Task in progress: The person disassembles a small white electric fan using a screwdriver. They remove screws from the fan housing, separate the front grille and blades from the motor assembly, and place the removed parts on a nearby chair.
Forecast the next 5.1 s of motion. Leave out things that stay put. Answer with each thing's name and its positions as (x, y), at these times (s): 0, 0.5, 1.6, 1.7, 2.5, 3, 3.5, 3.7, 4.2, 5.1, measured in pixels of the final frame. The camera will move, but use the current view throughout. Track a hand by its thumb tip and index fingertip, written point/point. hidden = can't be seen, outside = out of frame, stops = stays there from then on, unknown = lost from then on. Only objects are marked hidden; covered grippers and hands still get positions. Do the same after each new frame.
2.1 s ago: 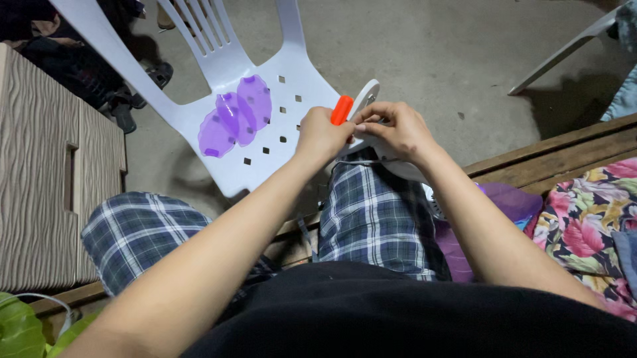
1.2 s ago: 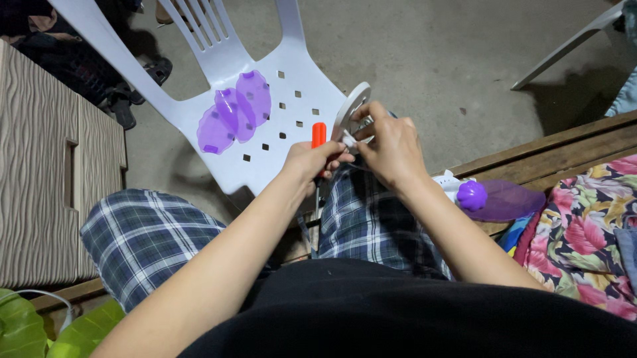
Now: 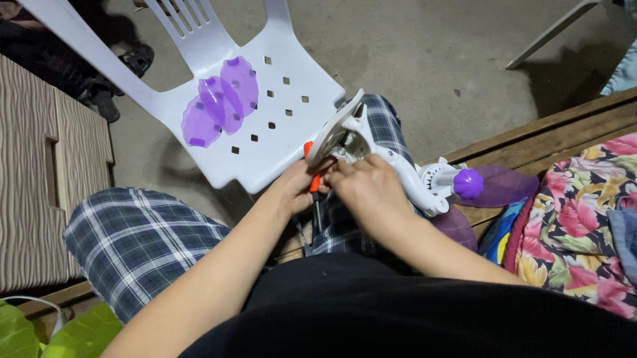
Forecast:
orange-handled screwdriver: (315, 183) (331, 144) (323, 123) (324, 122) (317, 108) (323, 101) (321, 104) (321, 109) (321, 109) (301, 114)
white clip fan with purple blades: (386, 157) (377, 133) (383, 143) (383, 142) (380, 141) (376, 136) (389, 147) (393, 150) stops
small metal screw: hidden hidden hidden hidden hidden (352, 110) (417, 86) (498, 106) hidden hidden
left hand: (330, 157)/(334, 160) (348, 126)/(352, 133) (342, 125)/(334, 125) (342, 124)/(334, 125) (340, 108)/(341, 113) (348, 106)/(341, 119) (347, 110)/(340, 119) (345, 114)/(338, 121) (344, 114)/(343, 118) (327, 106)/(326, 113)
right hand: (349, 183)/(335, 177) (376, 138)/(386, 128) (371, 115)/(368, 101) (367, 116)/(370, 102) (361, 118)/(371, 95) (357, 113)/(360, 105) (425, 92)/(426, 89) (501, 111)/(502, 109) (493, 160)/(492, 158) (511, 115)/(506, 118)

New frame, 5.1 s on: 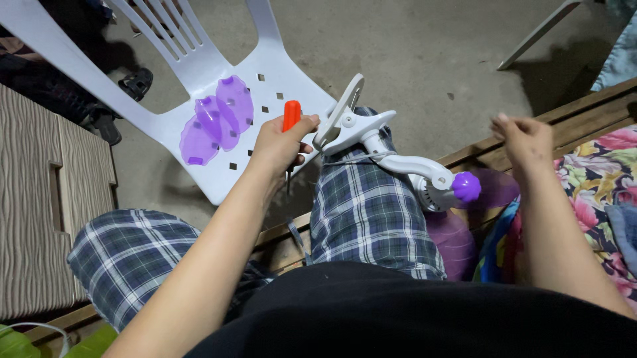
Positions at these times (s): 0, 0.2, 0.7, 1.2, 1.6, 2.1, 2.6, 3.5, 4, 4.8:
orange-handled screwdriver: (291, 127) (289, 127) (295, 168) (293, 158) (302, 163) (272, 141) (301, 107) (314, 123) (319, 123) (313, 114)
white clip fan with purple blades: (383, 157) (383, 157) (377, 157) (368, 149) (377, 150) (368, 162) (368, 165) (369, 166) (358, 172) (361, 170)
left hand: (315, 118)/(316, 125) (312, 121)/(312, 126) (313, 139)/(314, 153) (317, 120)/(323, 143) (327, 129)/(329, 151) (284, 112)/(286, 127) (302, 81)/(297, 95) (323, 113)/(313, 119) (332, 110)/(313, 116) (322, 104)/(303, 111)
right hand: (500, 115)/(496, 118) (444, 93)/(430, 112) (383, 112)/(381, 133) (364, 157)/(375, 157) (372, 161)/(375, 159) (356, 196)/(365, 188) (358, 205)/(370, 189) (359, 205)/(369, 189) (348, 187)/(372, 180) (304, 92)/(305, 80)

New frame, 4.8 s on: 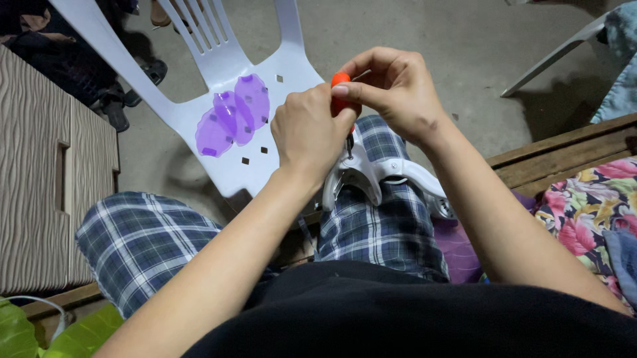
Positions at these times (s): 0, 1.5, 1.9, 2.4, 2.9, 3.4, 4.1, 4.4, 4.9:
orange-handled screwdriver: (345, 111) (328, 124) (331, 131) (323, 126) (342, 119) (337, 123) (348, 118) (340, 117) (339, 120)
white clip fan with purple blades: (385, 168) (385, 168) (385, 168) (367, 174) (366, 176) stops
left hand: (354, 103)/(335, 108) (325, 89)/(294, 111) (336, 98)/(302, 120) (332, 106)/(310, 107) (349, 107)/(326, 103) (338, 96)/(320, 109) (363, 96)/(364, 78) (347, 89)/(338, 90) (352, 89)/(322, 97)
right hand: (342, 89)/(343, 78) (332, 124)/(325, 107) (331, 128)/(322, 121) (356, 167)/(359, 137) (347, 170)/(352, 153) (338, 168)/(349, 154) (342, 161)/(351, 157) (339, 163)/(347, 160) (336, 164)/(346, 153)

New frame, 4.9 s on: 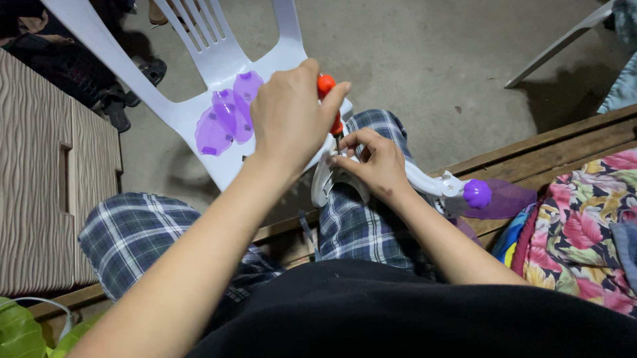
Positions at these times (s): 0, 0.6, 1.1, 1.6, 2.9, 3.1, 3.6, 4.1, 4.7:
orange-handled screwdriver: (333, 117) (334, 110) (339, 111) (331, 114) (331, 116) (330, 109) (326, 111) (327, 111) (349, 99)
left hand: (346, 86)/(316, 94) (347, 94)/(336, 75) (345, 89)/(334, 83) (341, 75)/(308, 91) (332, 77)/(312, 103) (344, 84)/(319, 89) (333, 85)/(311, 89) (329, 72)/(302, 92) (346, 93)/(351, 57)

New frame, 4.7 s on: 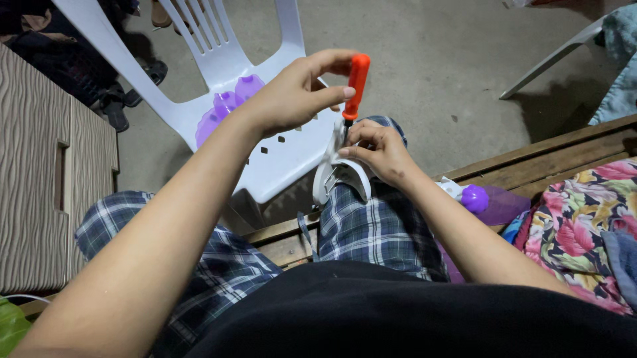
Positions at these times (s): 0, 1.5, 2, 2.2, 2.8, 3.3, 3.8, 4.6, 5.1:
orange-handled screwdriver: (352, 99) (346, 104) (336, 105) (332, 107) (335, 103) (326, 105) (335, 102) (331, 97) (319, 103)
left hand: (350, 93)/(355, 58) (354, 93)/(362, 70) (350, 84)/(319, 78) (357, 90)/(329, 71) (350, 80)/(331, 75) (338, 87)/(331, 68) (346, 84)/(329, 82) (337, 87)/(337, 74) (332, 83)/(311, 86)

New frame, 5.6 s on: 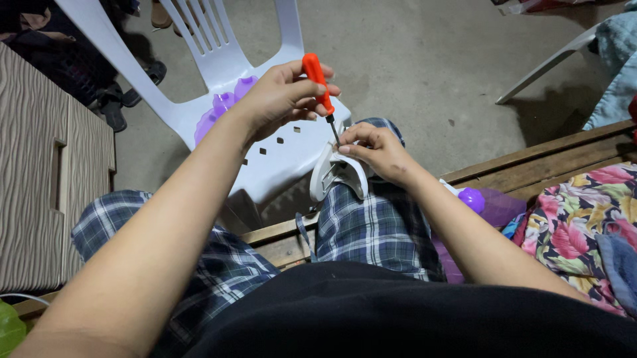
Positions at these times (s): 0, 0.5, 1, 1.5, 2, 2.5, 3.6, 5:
orange-handled screwdriver: (323, 99) (319, 104) (324, 99) (301, 105) (321, 110) (320, 114) (303, 118) (320, 117)
white clip fan with purple blades: (359, 169) (359, 170) (359, 170) (385, 163) stops
small metal screw: (338, 147) (341, 150) (340, 147) (344, 136) (389, 120) hidden hidden hidden
left hand: (322, 87)/(327, 74) (329, 84)/(312, 89) (325, 86)/(323, 74) (293, 81)/(286, 93) (299, 97)/(303, 106) (298, 104)/(304, 113) (279, 113)/(282, 120) (292, 114)/(302, 119)
right hand: (343, 151)/(340, 148) (343, 146)/(338, 148) (342, 151)/(342, 146) (348, 137)/(342, 139) (403, 123)/(396, 117) (509, 157)/(508, 149) (491, 176)/(506, 168) (462, 145)/(446, 150)

